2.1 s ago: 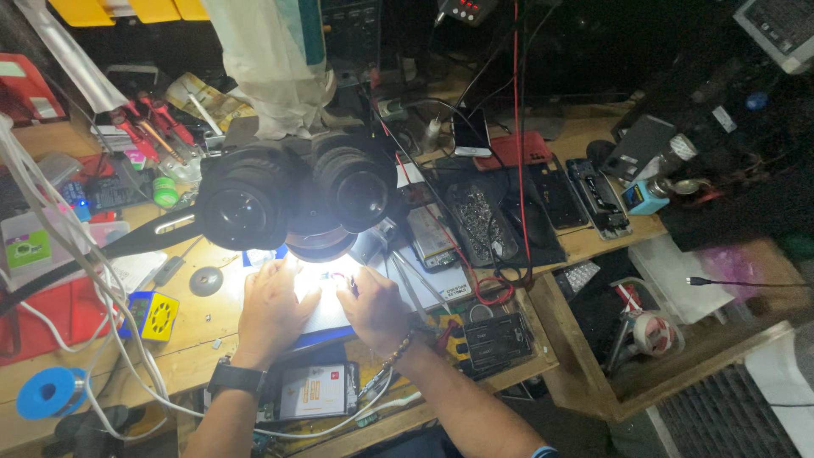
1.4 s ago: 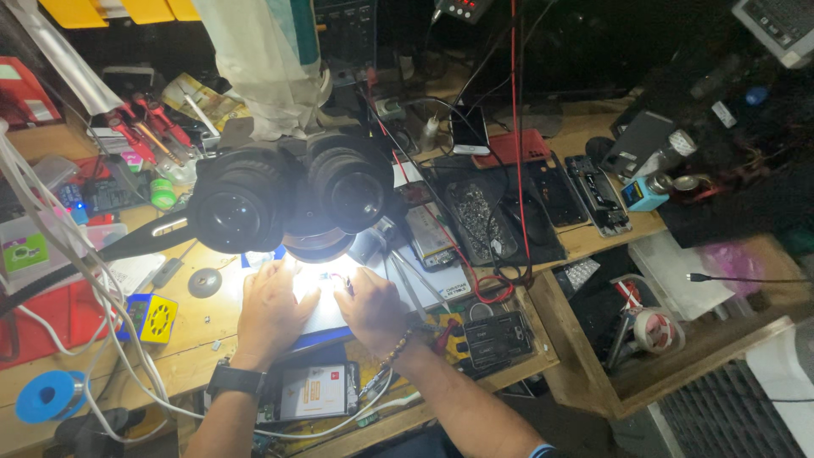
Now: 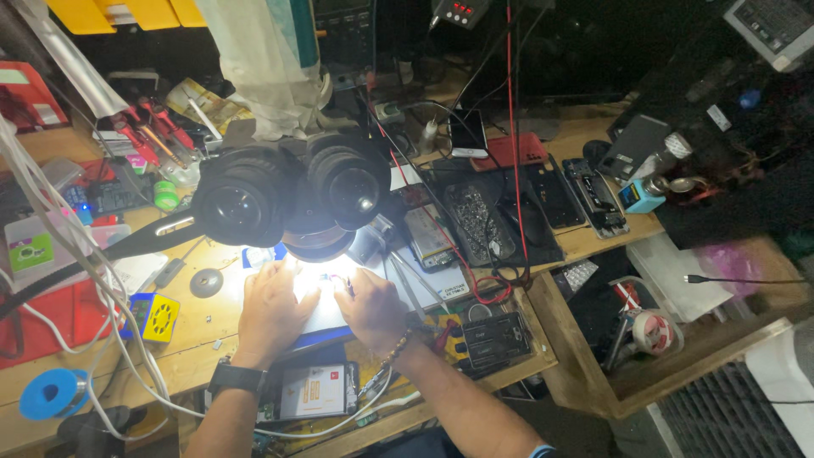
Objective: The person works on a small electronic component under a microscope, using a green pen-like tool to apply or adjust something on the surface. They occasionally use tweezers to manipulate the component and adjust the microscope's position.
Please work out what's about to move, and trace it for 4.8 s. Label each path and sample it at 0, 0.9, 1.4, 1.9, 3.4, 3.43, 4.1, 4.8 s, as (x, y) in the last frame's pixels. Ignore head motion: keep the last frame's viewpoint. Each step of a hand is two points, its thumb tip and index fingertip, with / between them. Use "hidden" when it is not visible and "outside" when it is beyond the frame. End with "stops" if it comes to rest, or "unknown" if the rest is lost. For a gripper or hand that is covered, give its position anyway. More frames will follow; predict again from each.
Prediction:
green and black soldering iron: hidden hidden hidden (441, 115) (478, 139) (489, 145) (369, 316) (344, 321)
dark tweezers: (350, 288) (408, 352) (406, 350) (406, 350) hidden hidden hidden hidden
right hand: (338, 285)/(353, 288) (418, 376)/(417, 368) (400, 120)/(397, 113) (405, 84)/(419, 112) (445, 125)/(450, 118) (464, 132)/(469, 130) (356, 314)/(351, 298) (322, 313)/(320, 298)

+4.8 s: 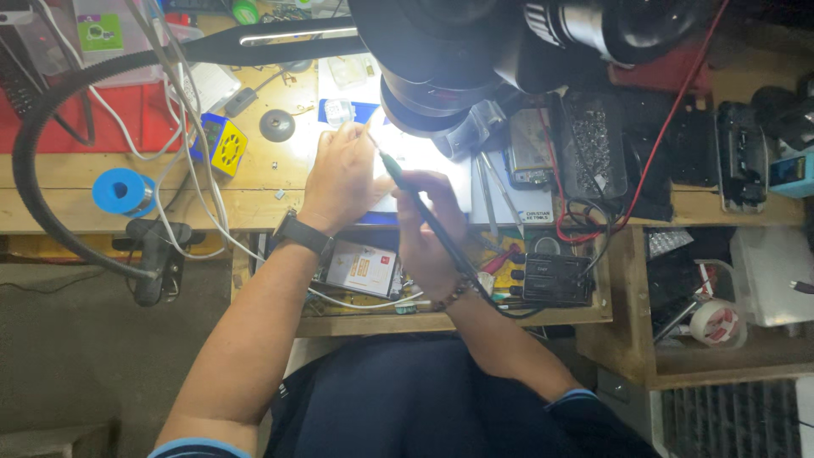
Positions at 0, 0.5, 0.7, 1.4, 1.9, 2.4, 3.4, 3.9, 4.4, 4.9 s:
green and black soldering iron: (424, 211) (468, 193) (469, 190) (460, 215) (457, 211) stops
right hand: (402, 195)/(404, 178) (436, 177)/(443, 165) (437, 176)/(445, 164) (430, 185)/(441, 173) stops

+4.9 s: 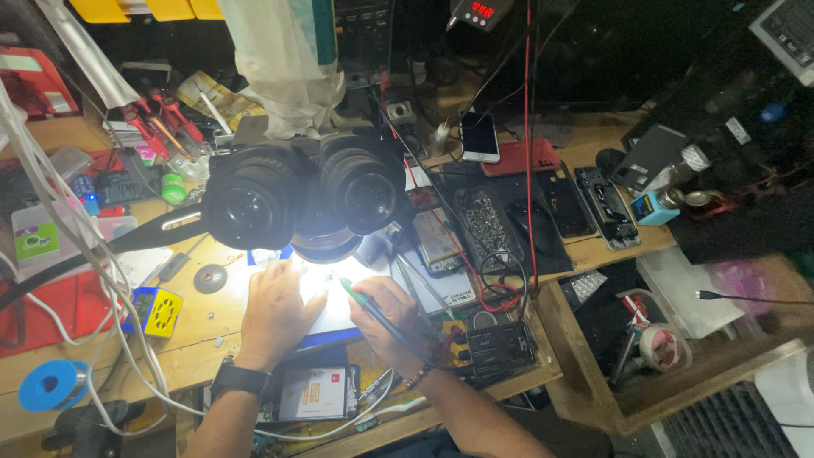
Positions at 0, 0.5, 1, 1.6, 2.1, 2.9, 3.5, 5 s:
green and black soldering iron: (380, 317) (380, 315) (389, 298) (394, 289) (396, 291) (392, 294) stops
right hand: (352, 303)/(355, 288) (352, 300)/(356, 286) (358, 289)/(362, 281) (353, 285)/(358, 273) stops

